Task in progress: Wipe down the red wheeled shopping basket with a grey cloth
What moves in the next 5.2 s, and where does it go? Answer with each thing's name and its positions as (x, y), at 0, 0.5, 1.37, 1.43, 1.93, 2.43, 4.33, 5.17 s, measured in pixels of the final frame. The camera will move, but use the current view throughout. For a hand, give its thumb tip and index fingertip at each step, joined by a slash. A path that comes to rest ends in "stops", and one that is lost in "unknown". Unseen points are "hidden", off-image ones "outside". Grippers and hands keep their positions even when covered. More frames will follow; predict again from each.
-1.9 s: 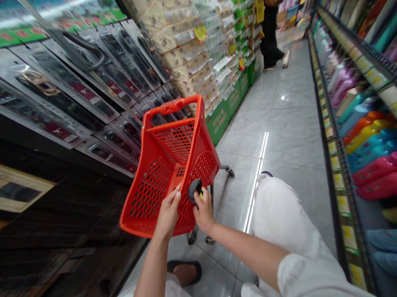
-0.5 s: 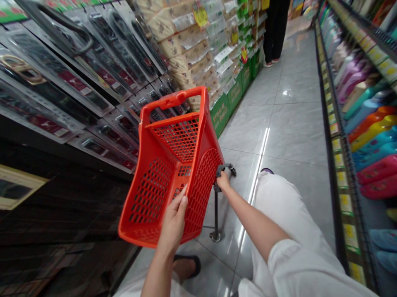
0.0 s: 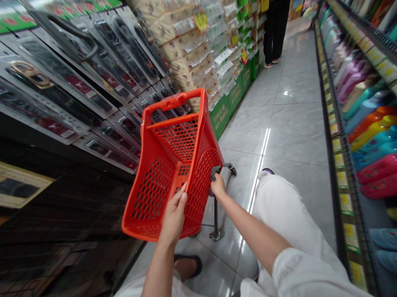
red wheeled shopping basket: (175, 167) (171, 168) (166, 175) (165, 176) (163, 180) (165, 181) (163, 173) (169, 168)
grey cloth: (214, 175) (207, 183) (201, 205) (200, 208) (184, 176) (183, 197) (199, 198) (211, 190)
left hand: (188, 193)/(188, 183) (185, 190)/(188, 180) (180, 199)/(186, 185) (180, 198)/(186, 184) (171, 192)/(187, 190) (162, 192)/(189, 194) (187, 193)/(190, 192) (203, 176)/(206, 177)
right hand: (211, 180)/(207, 170) (205, 197)/(202, 180) (202, 213)/(195, 200) (201, 215)/(196, 202) (192, 185)/(180, 176) (193, 207)/(177, 197) (196, 213)/(191, 195) (211, 200)/(209, 180)

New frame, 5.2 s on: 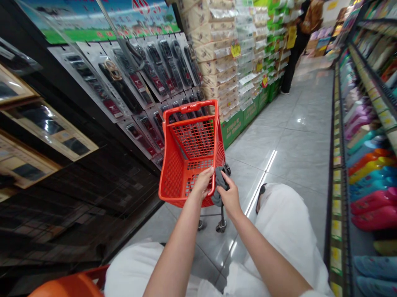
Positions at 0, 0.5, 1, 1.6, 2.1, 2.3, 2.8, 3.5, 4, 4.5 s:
red wheeled shopping basket: (192, 155) (193, 155) (192, 156) (192, 159) (197, 166) (196, 162) (198, 161) (193, 164) (187, 166) (186, 165)
grey cloth: (220, 181) (223, 187) (223, 185) (216, 169) (225, 161) (229, 181) (230, 182) (230, 188) (226, 191) (223, 202)
right hand: (218, 189)/(219, 173) (221, 189)/(217, 181) (220, 181)/(216, 175) (217, 178)/(213, 176) (226, 168)/(222, 165) (230, 188)/(224, 185) (231, 191)/(225, 186) (227, 184)/(225, 182) (225, 186)/(222, 181) (226, 194)/(224, 187)

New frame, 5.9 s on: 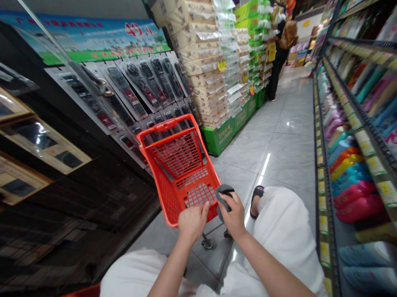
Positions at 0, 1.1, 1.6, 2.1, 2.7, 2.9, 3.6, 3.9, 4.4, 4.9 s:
red wheeled shopping basket: (182, 171) (187, 168) (188, 172) (183, 177) (168, 181) (162, 183) (155, 184) stops
grey cloth: (223, 195) (235, 170) (245, 172) (241, 168) (217, 165) (214, 165) (217, 176) (218, 192) (219, 205) (220, 192)
left hand: (208, 203)/(204, 214) (198, 193)/(195, 204) (207, 199)/(205, 211) (210, 199)/(210, 212) (194, 205)/(193, 219) (191, 203)/(191, 216) (188, 204)/(188, 218) stops
right hand: (221, 198)/(218, 193) (234, 171)/(232, 166) (243, 172)/(244, 168) (237, 166)/(239, 163) (218, 169)/(215, 167) (211, 168)/(210, 166) (218, 170)/(214, 168) (216, 191)/(214, 185) (217, 187)/(215, 190) (217, 179)/(215, 179)

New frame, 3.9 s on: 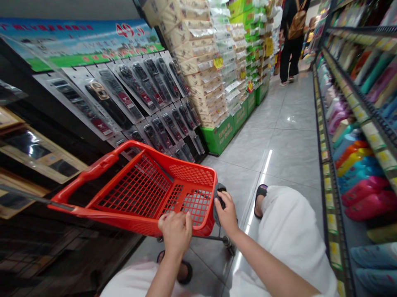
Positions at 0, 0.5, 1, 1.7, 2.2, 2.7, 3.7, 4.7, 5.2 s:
grey cloth: (220, 196) (221, 209) (222, 195) (220, 190) (218, 179) (215, 179) (221, 197) (220, 178) (222, 184)
left hand: (189, 213)/(189, 226) (189, 214)/(189, 226) (188, 213)/(189, 225) (192, 205)/(193, 216) (200, 199)/(201, 209) (199, 196)/(199, 206) (197, 203)/(198, 213) (195, 201)/(195, 211) (194, 206)/(195, 217)
right hand: (217, 195)/(215, 189) (218, 190)/(217, 193) (219, 181)/(216, 182) (218, 185)/(218, 184) (214, 184)/(212, 183) (212, 187)/(210, 185) (217, 194)/(215, 191) (220, 175)/(222, 170) (220, 179)/(219, 175)

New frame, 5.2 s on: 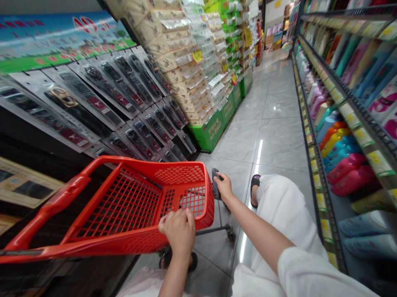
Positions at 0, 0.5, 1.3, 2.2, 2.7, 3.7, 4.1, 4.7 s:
grey cloth: (215, 181) (215, 185) (215, 192) (215, 188) (210, 171) (205, 176) (203, 166) (211, 173)
left hand: (187, 210)/(189, 220) (187, 207)/(190, 217) (189, 198)/(192, 206) (195, 185)/(193, 192) (194, 186)/(193, 193) (193, 192)/(194, 199) (193, 191)/(192, 197) (190, 197)/(191, 204)

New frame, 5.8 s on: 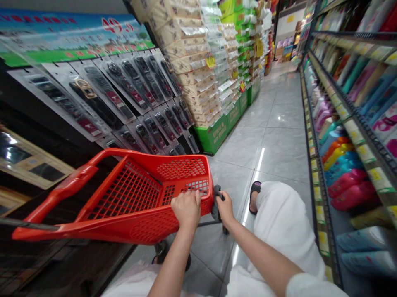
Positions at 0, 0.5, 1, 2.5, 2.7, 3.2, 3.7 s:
red wheeled shopping basket: (138, 198) (140, 194) (142, 192) (152, 190) (153, 190) (163, 188) hidden
grey cloth: (216, 199) (218, 198) (219, 197) (223, 157) (225, 158) (233, 155) (229, 157)
left hand: (198, 192)/(196, 200) (158, 207)/(155, 207) (169, 196)/(161, 204) (187, 185)/(180, 192) (192, 181)/(185, 189) (206, 176)/(200, 182) unknown

